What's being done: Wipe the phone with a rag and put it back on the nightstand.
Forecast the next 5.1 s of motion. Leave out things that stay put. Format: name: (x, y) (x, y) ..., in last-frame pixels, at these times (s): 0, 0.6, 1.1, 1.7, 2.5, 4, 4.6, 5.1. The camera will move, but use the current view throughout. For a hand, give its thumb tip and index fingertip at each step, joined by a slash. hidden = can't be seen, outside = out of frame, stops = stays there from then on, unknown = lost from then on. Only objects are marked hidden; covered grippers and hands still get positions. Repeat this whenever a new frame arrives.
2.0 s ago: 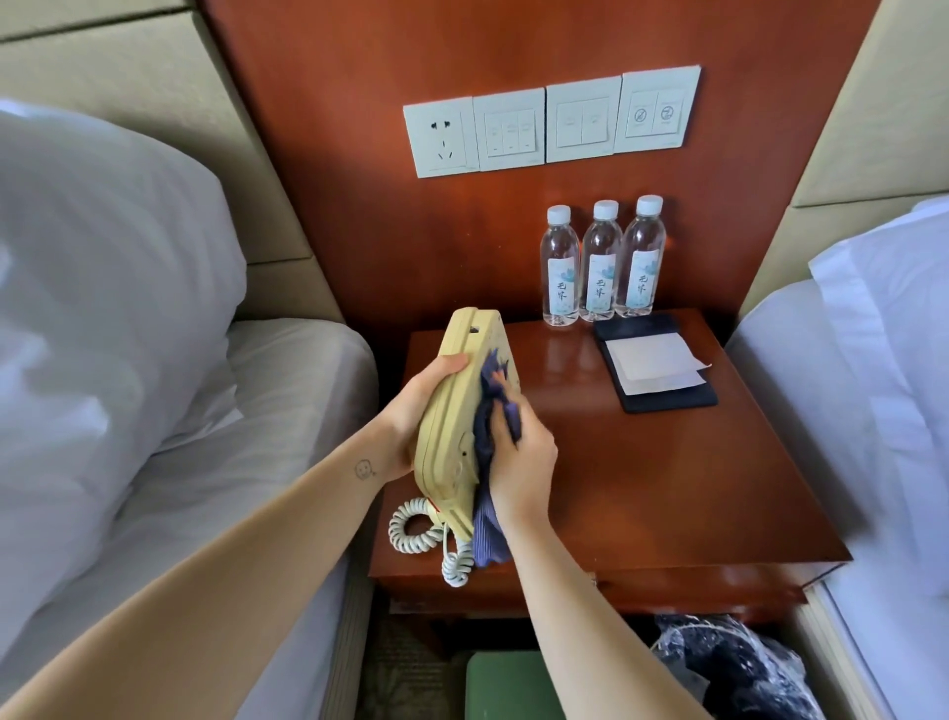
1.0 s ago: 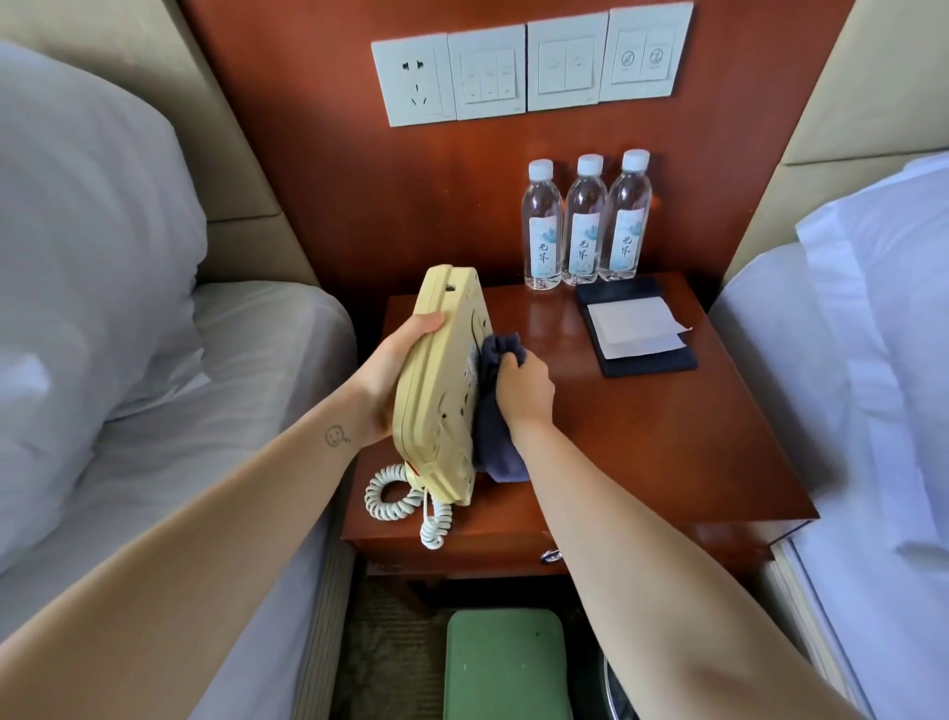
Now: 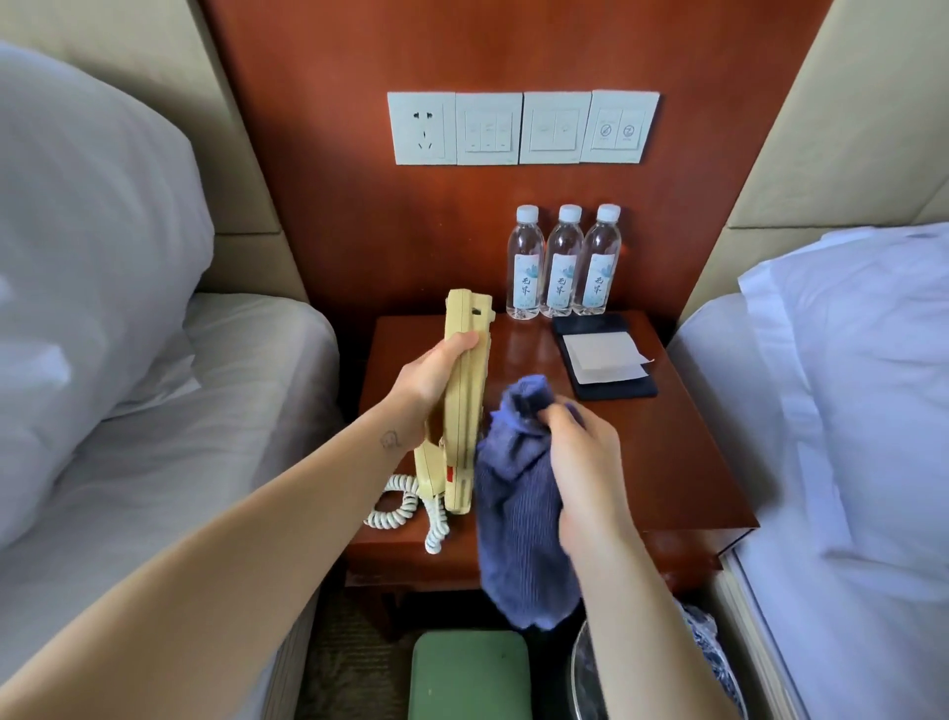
cream corded telephone with orange keypad: (463, 404) (536, 422) (563, 437) (544, 437) stops
blue cleaning rag: (523, 505) (644, 537) (654, 563) (634, 557) (450, 587) (452, 421) (440, 552) (452, 411)
left hand: (482, 339)/(478, 366) (483, 394)/(460, 371) (543, 430)/(534, 371) (534, 520)/(480, 420) (468, 512)/(470, 431) (514, 540)/(497, 520) (403, 617)/(417, 625) (418, 421)/(420, 395)
right hand: (536, 410)/(516, 414) (592, 438)/(585, 443) (613, 465)/(594, 454) (691, 475)/(684, 479) (493, 553)/(503, 513) (418, 483)/(425, 479) (385, 531)/(412, 551) (454, 328)/(441, 349)

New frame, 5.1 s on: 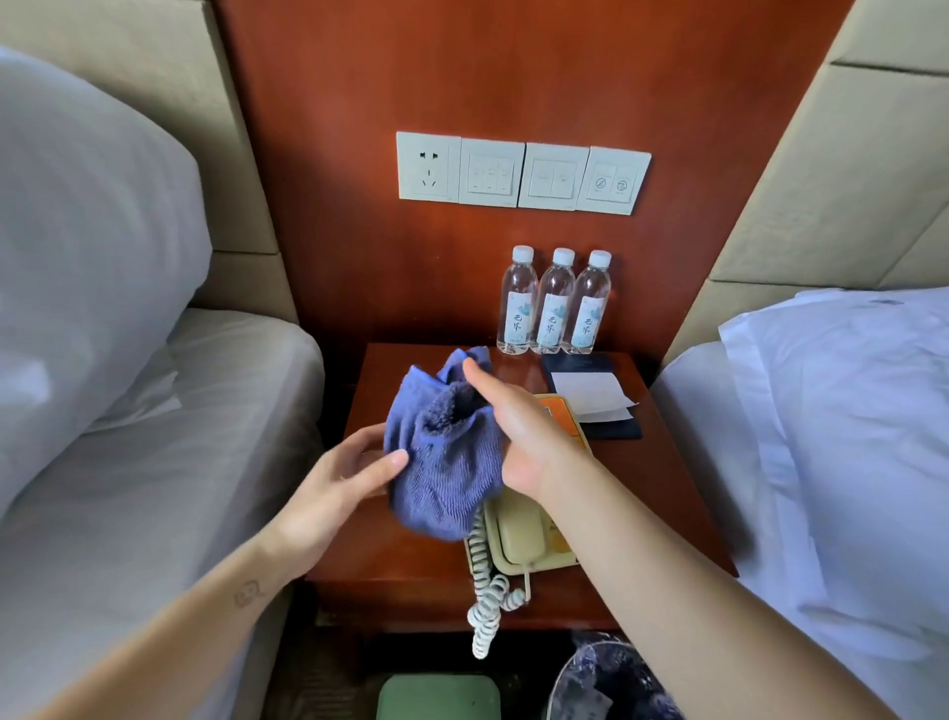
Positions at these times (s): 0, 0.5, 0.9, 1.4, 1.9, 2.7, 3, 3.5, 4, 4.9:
cream corded telephone with orange keypad: (531, 497) (531, 497) (531, 497) (531, 497) (531, 497) (537, 479) (536, 480) (536, 482) (535, 485) (486, 376)
blue cleaning rag: (445, 448) (395, 453) (398, 411) (357, 370) (373, 522) (392, 452) (396, 500) (403, 380) (458, 383) (426, 486)
left hand: (413, 459)/(412, 430) (367, 370)/(385, 359) (359, 320)/(396, 298) (292, 354)/(308, 367) (308, 494)/(313, 487) (427, 458)/(416, 413) (428, 507)/(413, 491) (424, 379)/(408, 351) (475, 398)/(488, 371) (442, 504)/(441, 453)
right hand: (451, 364)/(436, 384) (453, 403)/(444, 427) (448, 340)/(415, 358) (437, 349)/(437, 348) (413, 464)/(413, 458) (603, 471)/(590, 515) (587, 471)/(582, 513) (596, 471)/(584, 509) (598, 470)/(586, 504) (542, 378)/(518, 400)

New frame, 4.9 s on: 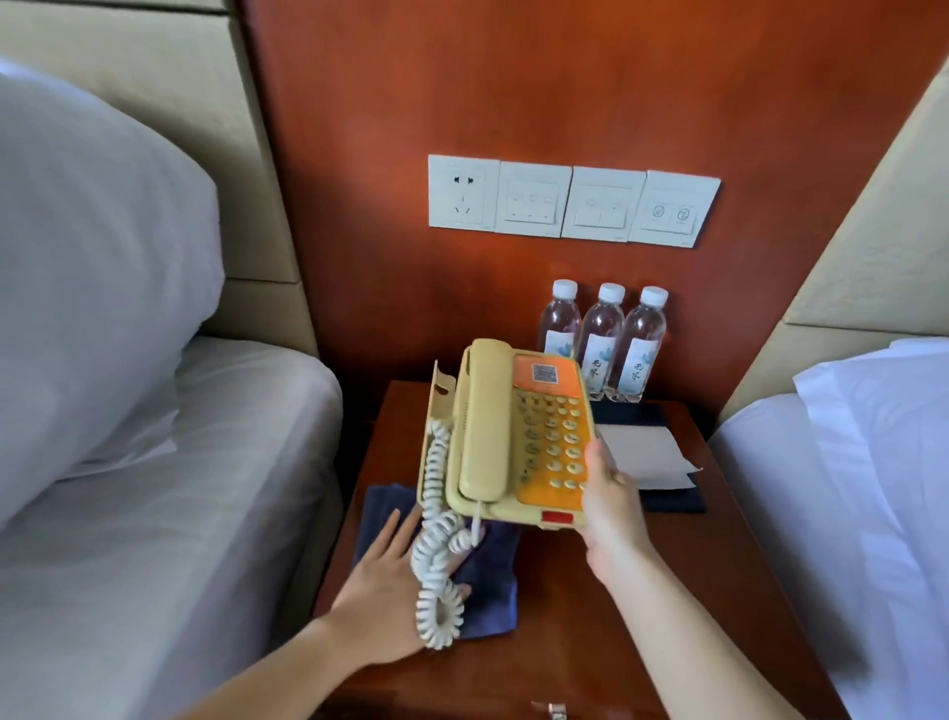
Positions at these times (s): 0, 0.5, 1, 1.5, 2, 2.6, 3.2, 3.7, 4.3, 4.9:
cream corded telephone with orange keypad: (522, 435) (446, 398) stops
blue cleaning rag: (445, 561) (445, 564) (444, 563) (441, 562) (450, 578) (459, 535) (512, 625) (689, 514) (657, 429) (683, 583)
dark notepad holder with white paper: (644, 456) (644, 456) (644, 456) (641, 452) (567, 457) stops
left hand: (462, 587)/(464, 520) (464, 600)/(473, 533) (467, 602)/(475, 531) (465, 582)/(472, 532) (476, 599)/(482, 546) (466, 573)/(462, 497) (520, 641)/(523, 569) (714, 552)/(707, 483) (689, 470)/(665, 404) (696, 628)/(710, 552)
right hand: (589, 438)/(558, 462) (502, 398)/(488, 428) (496, 398)/(491, 428) (576, 451)/(597, 425) (540, 507)/(556, 463) (444, 547)/(462, 491) (496, 672)/(523, 614) (694, 505)/(704, 479) (656, 420)/(662, 403) (696, 579)/(693, 552)

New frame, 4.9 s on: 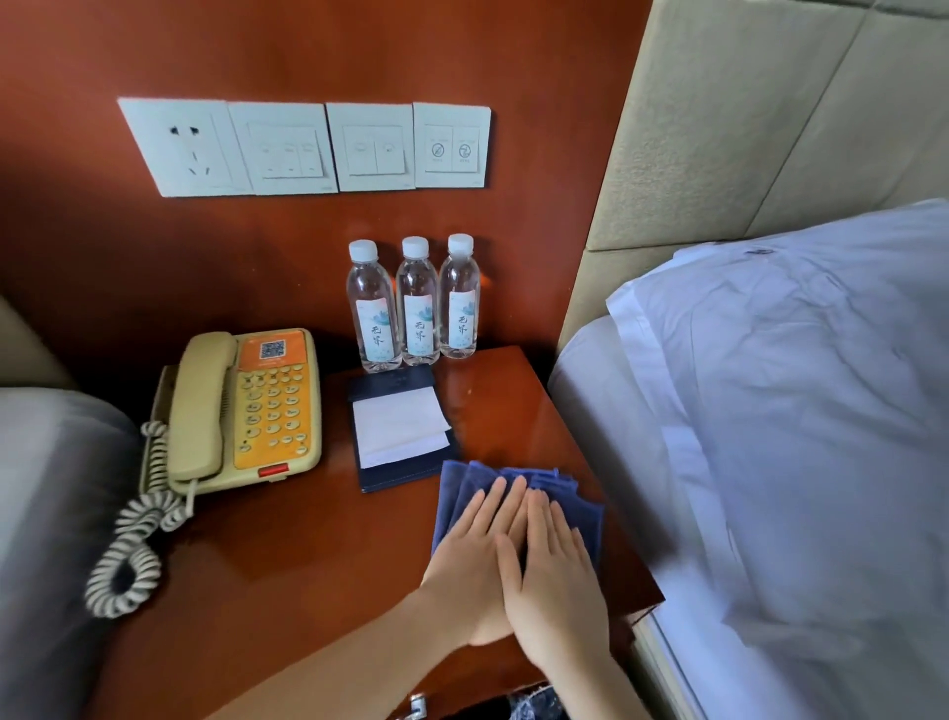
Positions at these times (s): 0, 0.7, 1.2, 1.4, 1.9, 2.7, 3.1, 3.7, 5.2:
blue cleaning rag: (519, 527) (306, 658) (290, 675) (257, 694) (253, 585) (246, 452) outside (318, 683) (355, 639)
left hand: (537, 564)/(541, 489) (252, 592)/(239, 536) (212, 625)/(231, 583) (180, 667)/(277, 597) (131, 599)/(191, 527) outside outside (131, 655)/(128, 669) (189, 579)/(199, 581)
right hand: (514, 529)/(529, 492) (392, 563)/(408, 508) (357, 559)/(362, 568) (306, 541)/(306, 559) (253, 270)/(244, 281) (540, 214)/(530, 216) (557, 598)/(563, 632) (476, 555)/(468, 565) (507, 527)/(498, 530)

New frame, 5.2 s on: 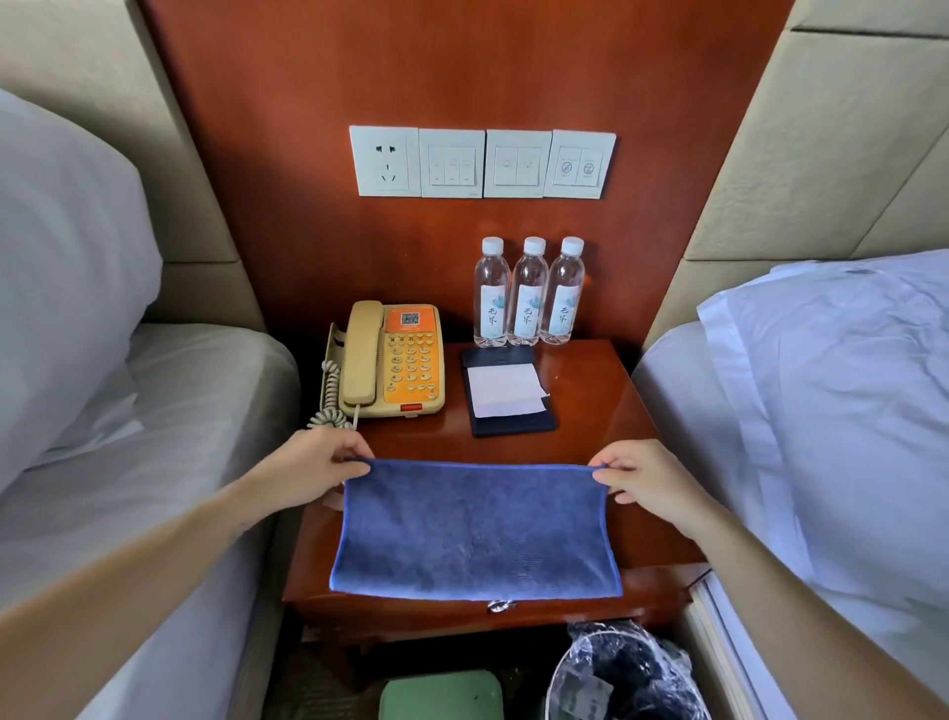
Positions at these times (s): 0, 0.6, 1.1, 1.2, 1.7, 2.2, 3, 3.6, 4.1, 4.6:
blue cleaning rag: (474, 530) (472, 526) (484, 521) (489, 521) (527, 521) (552, 532) (548, 522) outside outside outside
left hand: (368, 465)/(375, 466) (371, 458)/(367, 437) (380, 462)/(377, 465) (394, 444)/(402, 438) (530, 429)/(548, 442) (595, 467)/(599, 457) (518, 492)/(500, 484) outside/(433, 678) outside outside/(402, 715)
right hand: (595, 473)/(588, 474) (521, 469)/(523, 446) (368, 605)/(356, 570) (374, 555)/(374, 540) (580, 533)/(586, 525) (613, 555)/(624, 558) (585, 491)/(602, 496) outside/(520, 704) outside outside/(479, 706)

